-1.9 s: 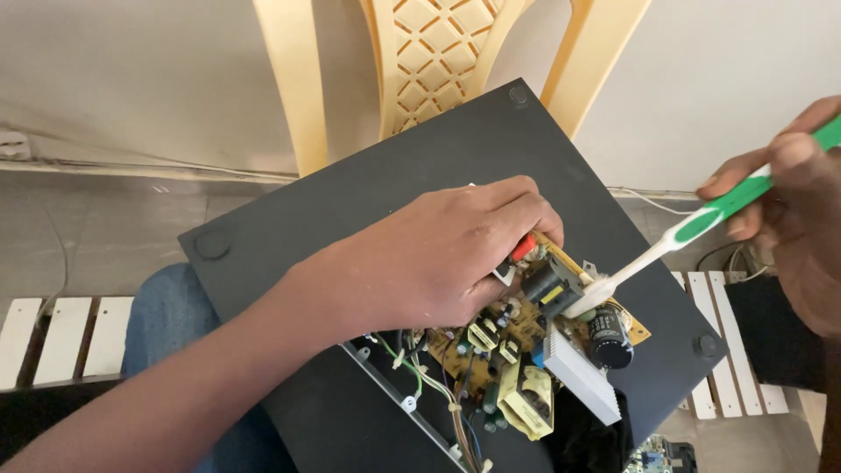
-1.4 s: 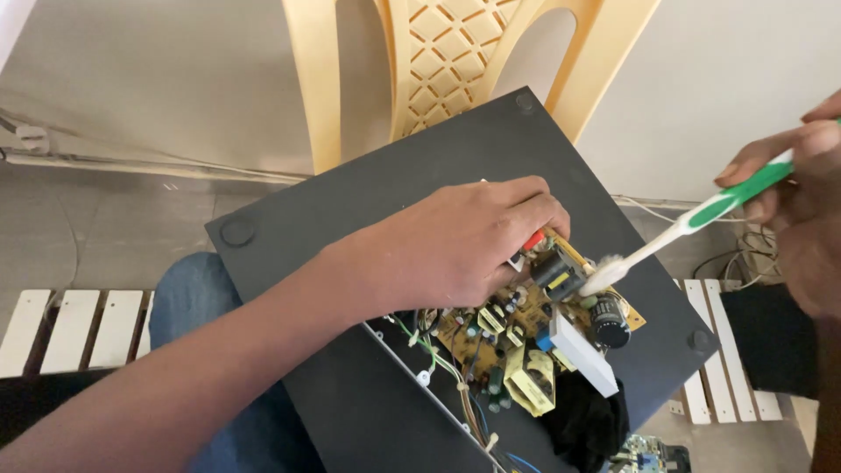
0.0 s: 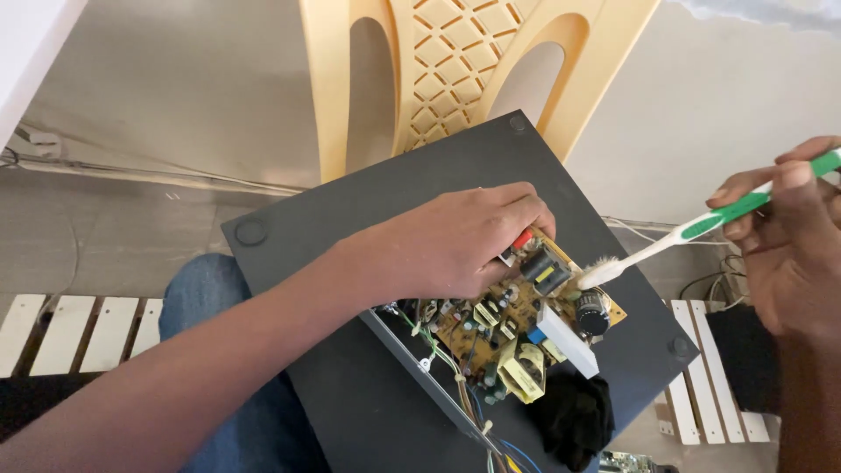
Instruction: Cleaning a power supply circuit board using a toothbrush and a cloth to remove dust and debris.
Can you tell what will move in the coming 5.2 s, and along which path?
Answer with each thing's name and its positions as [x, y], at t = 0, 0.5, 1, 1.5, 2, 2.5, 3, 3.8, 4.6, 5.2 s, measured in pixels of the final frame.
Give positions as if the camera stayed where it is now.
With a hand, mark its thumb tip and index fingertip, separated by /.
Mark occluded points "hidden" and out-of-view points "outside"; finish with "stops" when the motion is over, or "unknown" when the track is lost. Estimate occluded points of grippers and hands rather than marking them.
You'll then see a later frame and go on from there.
green and white toothbrush: [703, 226] [690, 209] [680, 213] [670, 218] [755, 207] [701, 337] [657, 348] [707, 412] [640, 305] [666, 308]
power supply circuit board in open metal case: [510, 326] [510, 325] [510, 324] [511, 326] [509, 330] [523, 317] [529, 314] [526, 316] [518, 327] [513, 327]
left hand: [519, 280]/[546, 242] [520, 280]/[545, 241] [523, 274]/[544, 245] [523, 270]/[545, 241] [524, 280]/[545, 242] [528, 272]/[545, 245] [521, 268]/[543, 239] [525, 267]/[549, 239] [520, 277]/[565, 204] [528, 285]/[560, 206]
right hand: [796, 165]/[786, 164] [768, 150]/[770, 146] unknown

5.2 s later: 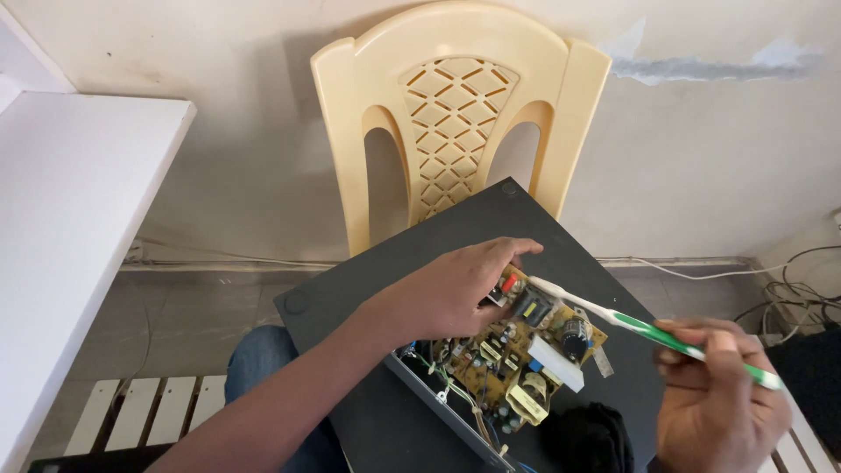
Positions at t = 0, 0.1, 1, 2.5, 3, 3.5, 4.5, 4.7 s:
green and white toothbrush: [640, 327] [600, 311] [645, 329] hidden hidden [689, 301] [606, 241] [577, 252]
left hand: [519, 318]/[537, 252] [520, 314]/[539, 253] [512, 313]/[536, 255] [484, 311]/[519, 282] [508, 300]/[527, 272] [507, 305]/[535, 279] [519, 309]/[539, 280] [517, 309]/[537, 279]
right hand: [713, 337]/[677, 342] [673, 325]/[635, 329] [723, 337]/[670, 352] unknown

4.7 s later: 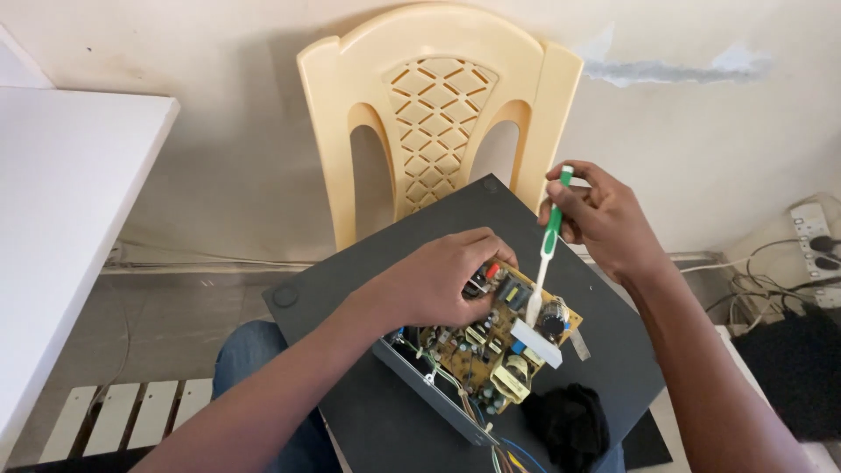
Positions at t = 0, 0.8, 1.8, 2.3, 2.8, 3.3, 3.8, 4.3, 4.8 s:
green and white toothbrush: [549, 242] [648, 259] [570, 364] stops
black cloth: [569, 423] [569, 423] [570, 411] [636, 428] [595, 366] [533, 273] [506, 264] [531, 193] [492, 257]
left hand: [493, 296]/[512, 267] [488, 304]/[507, 271] [489, 291]/[511, 265] [483, 292]/[513, 267] [564, 364]/[624, 275] [485, 215]/[593, 229] [398, 139]/[368, 186] [537, 204]/[492, 198] [479, 251]/[549, 204]
right hand: [551, 185]/[550, 174] [712, 244]/[728, 248] [605, 409]/[609, 406] [686, 407]/[709, 454] unknown

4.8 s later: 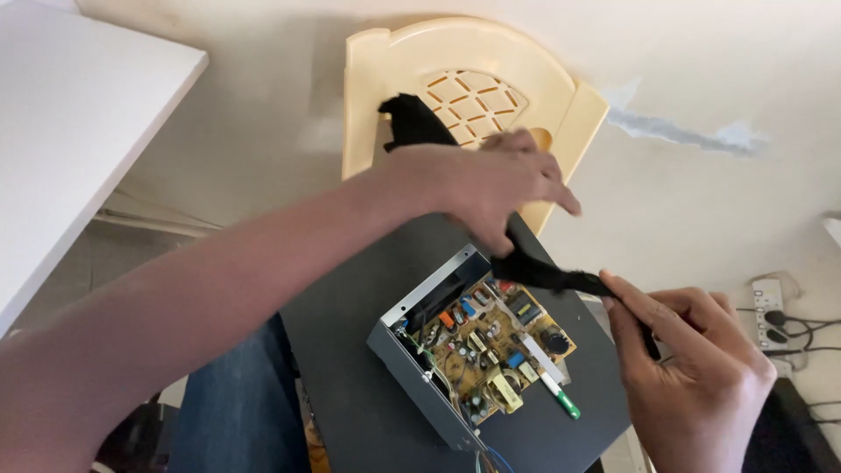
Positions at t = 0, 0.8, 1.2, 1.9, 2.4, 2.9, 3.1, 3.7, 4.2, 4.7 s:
black cloth: [515, 256] [533, 268] [504, 284] [442, 214] [425, 212] [523, 267] [531, 294] [533, 281] [560, 263] [550, 260]
left hand: [507, 248]/[579, 216] [527, 267]/[553, 266] [517, 255]/[515, 277] [544, 276]/[549, 288] [532, 269]/[519, 281] [509, 298]/[539, 285] [506, 307]/[521, 293] [531, 315]/[544, 284] [573, 267]/[568, 271] [577, 258]/[572, 266]
right hand: [610, 290]/[610, 273] [538, 306]/[545, 298] [496, 326]/[497, 318] [510, 315]/[518, 322] [530, 316]/[534, 320] [558, 307]/[548, 302] [559, 309]/[555, 301] [575, 292]/[569, 289] [577, 303]/[569, 289] [594, 297]/[585, 281]

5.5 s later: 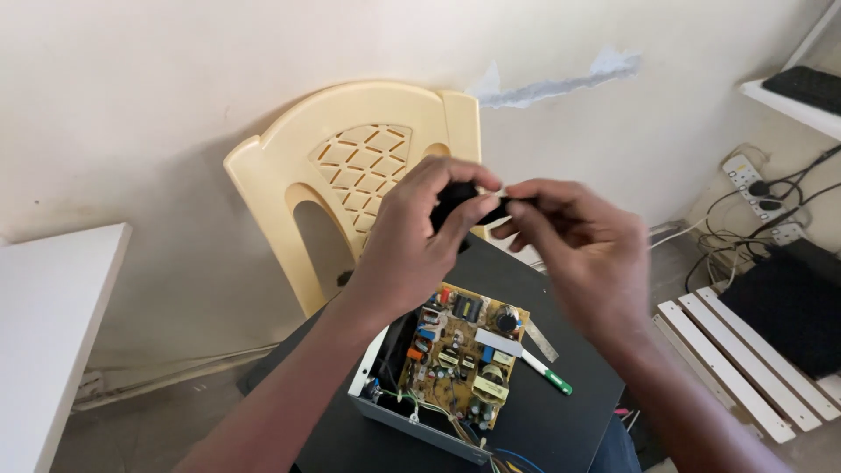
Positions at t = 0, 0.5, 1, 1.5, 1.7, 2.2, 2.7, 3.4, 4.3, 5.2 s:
black cloth: [460, 208] [495, 163] [466, 190] [449, 235] [458, 250] [482, 292] [469, 284] [434, 268] [437, 273] [489, 288]
power supply circuit board in open metal case: [457, 360] [457, 360] [457, 360] [457, 360] [457, 360] [457, 360] [457, 360] [457, 360] [471, 350] [469, 355]
left hand: [495, 193]/[498, 181] [406, 205]/[428, 210] [487, 155]/[524, 113] [416, 207]/[436, 201] [446, 242]/[449, 229] [463, 285]/[465, 275] [481, 302]/[482, 298] [461, 298]/[479, 286] [459, 337]/[471, 331] [437, 365]/[459, 352]
right hand: [513, 214]/[513, 192] outside/[813, 93] [534, 201]/[519, 190] [509, 282]/[501, 280] [493, 292]/[482, 293] [500, 297]/[474, 298] [478, 300]/[473, 288] [484, 300]/[462, 269] [492, 300]/[493, 294] [490, 305]/[499, 299]

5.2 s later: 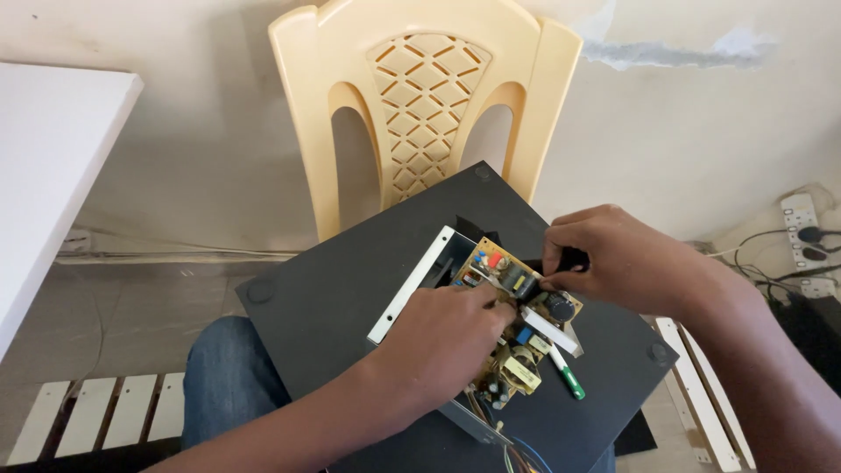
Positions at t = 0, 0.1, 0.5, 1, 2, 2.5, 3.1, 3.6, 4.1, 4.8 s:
black cloth: [552, 267] [559, 268] [562, 277] [564, 280] [549, 298] [537, 296] [541, 295] [541, 298] [545, 292] [518, 251]
power supply circuit board in open metal case: [497, 328] [496, 330] [501, 327] [525, 332] [489, 331] [477, 336] [477, 336] [478, 334] [495, 329] [504, 335]
left hand: [468, 334]/[496, 327] [473, 329]/[506, 318] [496, 314]/[501, 314] [526, 295]/[532, 281] [441, 251]/[454, 238] [421, 270]/[441, 244] [423, 270]/[443, 247] [421, 262]/[439, 234] [434, 261]/[443, 241] [447, 272]/[444, 247]
right hand: [546, 286]/[561, 283] [556, 281]/[557, 282] [581, 272]/[552, 250] [562, 296]/[572, 286] [561, 297]/[530, 305] [544, 313]/[524, 314] [541, 294]/[547, 285] [537, 293]/[542, 290] [551, 293]/[545, 285] [547, 308]/[573, 296]

